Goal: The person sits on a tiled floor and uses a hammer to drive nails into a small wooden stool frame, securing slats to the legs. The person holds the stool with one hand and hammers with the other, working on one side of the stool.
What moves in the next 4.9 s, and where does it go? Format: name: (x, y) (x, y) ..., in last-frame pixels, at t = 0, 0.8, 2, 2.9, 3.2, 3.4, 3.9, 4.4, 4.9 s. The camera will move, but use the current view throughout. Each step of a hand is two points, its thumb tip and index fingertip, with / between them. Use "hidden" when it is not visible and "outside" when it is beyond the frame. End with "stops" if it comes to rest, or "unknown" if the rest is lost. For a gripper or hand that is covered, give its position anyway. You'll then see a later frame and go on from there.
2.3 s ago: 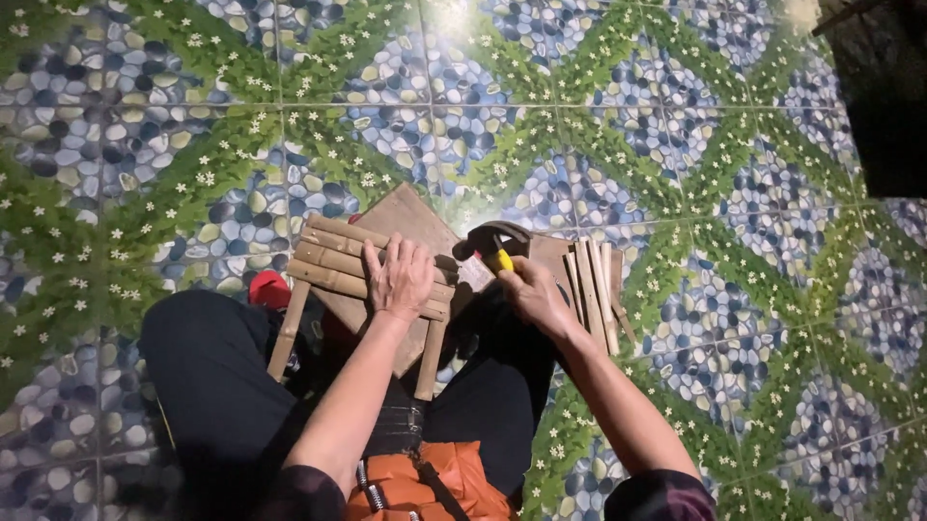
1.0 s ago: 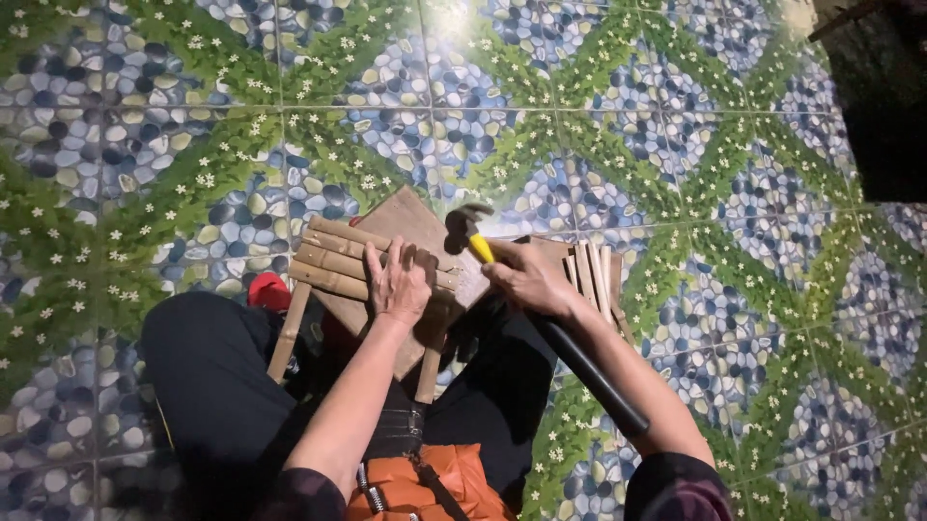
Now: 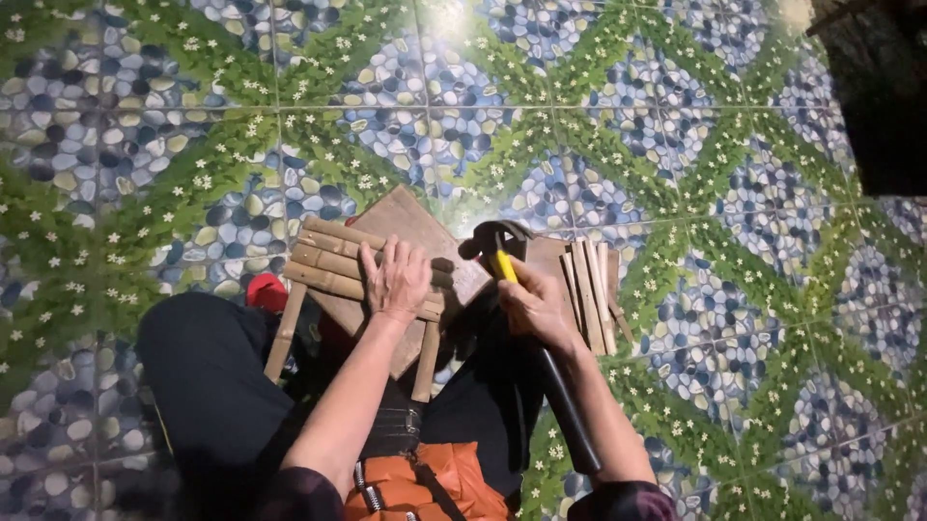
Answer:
claw hammer with yellow and black handle: (535, 327) (500, 339) (512, 338) (507, 342) (513, 335) (506, 342) stops
right hand: (497, 288)/(496, 260) (469, 301)/(468, 267) (474, 297)/(469, 269) (474, 303)/(470, 274) (478, 296)/(474, 265) (471, 305)/(467, 281) (469, 303)/(466, 280) (470, 301)/(466, 273) (466, 294)/(461, 279)

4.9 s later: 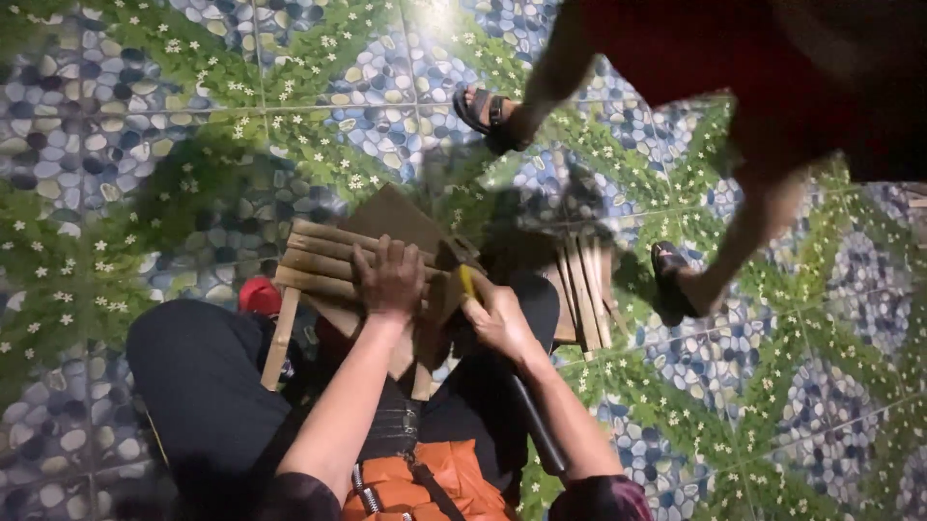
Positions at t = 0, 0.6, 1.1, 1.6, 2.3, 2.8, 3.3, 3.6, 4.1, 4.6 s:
right hand: (459, 292)/(454, 277) (464, 298)/(459, 279) (464, 298)/(459, 270) (466, 297)/(463, 272) (467, 297)/(461, 269) (459, 302)/(454, 281) (464, 300)/(461, 280) (473, 289)/(470, 261) (472, 292)/(468, 263) (466, 296)/(463, 271)

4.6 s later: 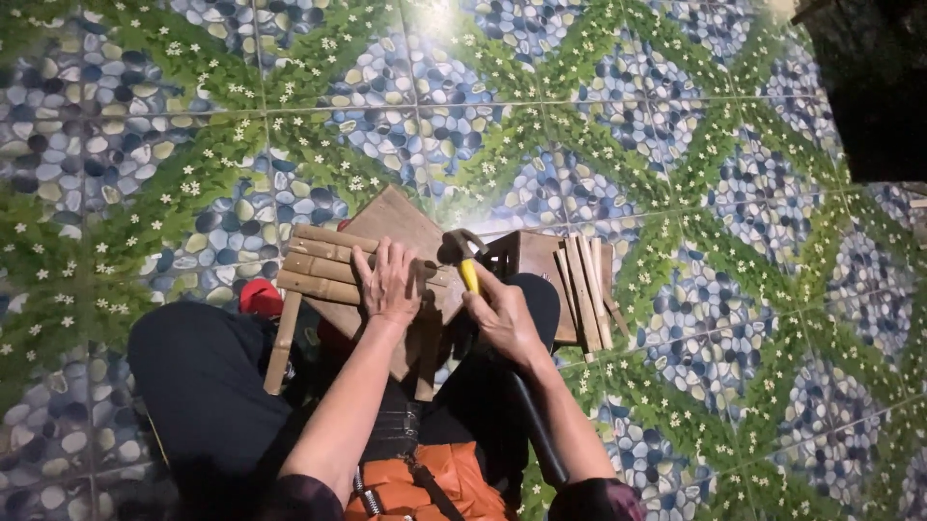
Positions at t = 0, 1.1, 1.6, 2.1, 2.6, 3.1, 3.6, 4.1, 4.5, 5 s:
claw hammer with yellow and black handle: (501, 340) (525, 322) (524, 323) (521, 326) (518, 324) (508, 338) (499, 340) (497, 344) (466, 310) (335, 296)
left hand: (420, 262)/(412, 263) (417, 262)/(411, 265) (417, 262)/(409, 268) (417, 259)/(411, 266) (414, 263)/(410, 266) (414, 264)/(410, 262) (412, 271)/(410, 260) (416, 277)/(410, 262) (449, 265)/(463, 269) (344, 210)/(352, 245)
right hand: (466, 299)/(463, 274) (479, 281)/(475, 261) (483, 281)/(476, 262) (478, 284)/(467, 270) (467, 286)/(458, 282) (470, 297)/(464, 270) (466, 301)/(460, 276) (464, 299)/(460, 273) (456, 275)/(457, 249) (395, 340)/(395, 314)

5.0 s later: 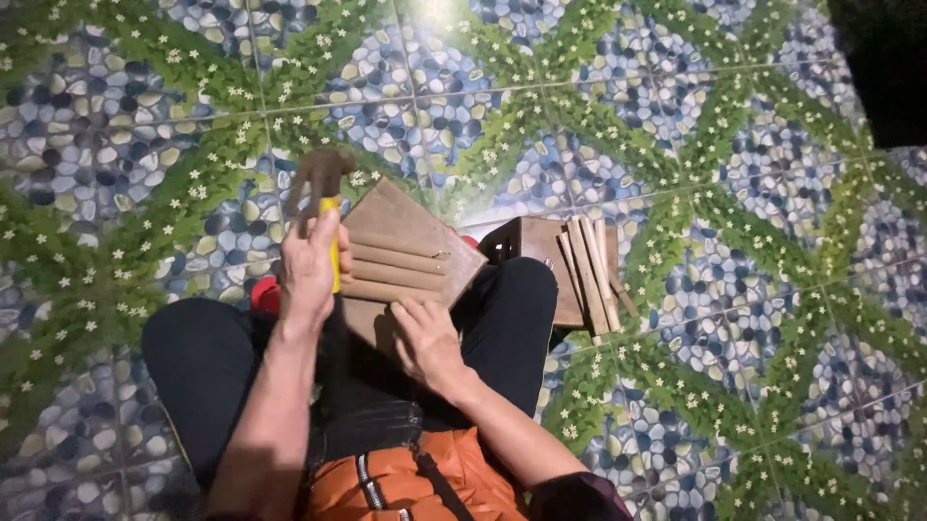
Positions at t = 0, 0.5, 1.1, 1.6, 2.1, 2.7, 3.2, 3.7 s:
claw hammer with yellow and black handle: (330, 292) (362, 316) (373, 313) (382, 312) (382, 313) (384, 327) (430, 321) (494, 328)
left hand: (333, 207)/(344, 241) (406, 287)/(409, 277) (416, 279)/(412, 287) (423, 275)/(418, 284) (429, 272)/(421, 278) (403, 253)/(409, 260) (420, 257)/(409, 248) (427, 311)/(418, 247)
right hand: (394, 333)/(392, 308) (433, 322)/(428, 293) (435, 328)/(428, 296) (441, 328)/(427, 295) (426, 326)/(415, 294) (421, 319)/(427, 293) (412, 313)/(409, 280) (473, 309)/(465, 293)

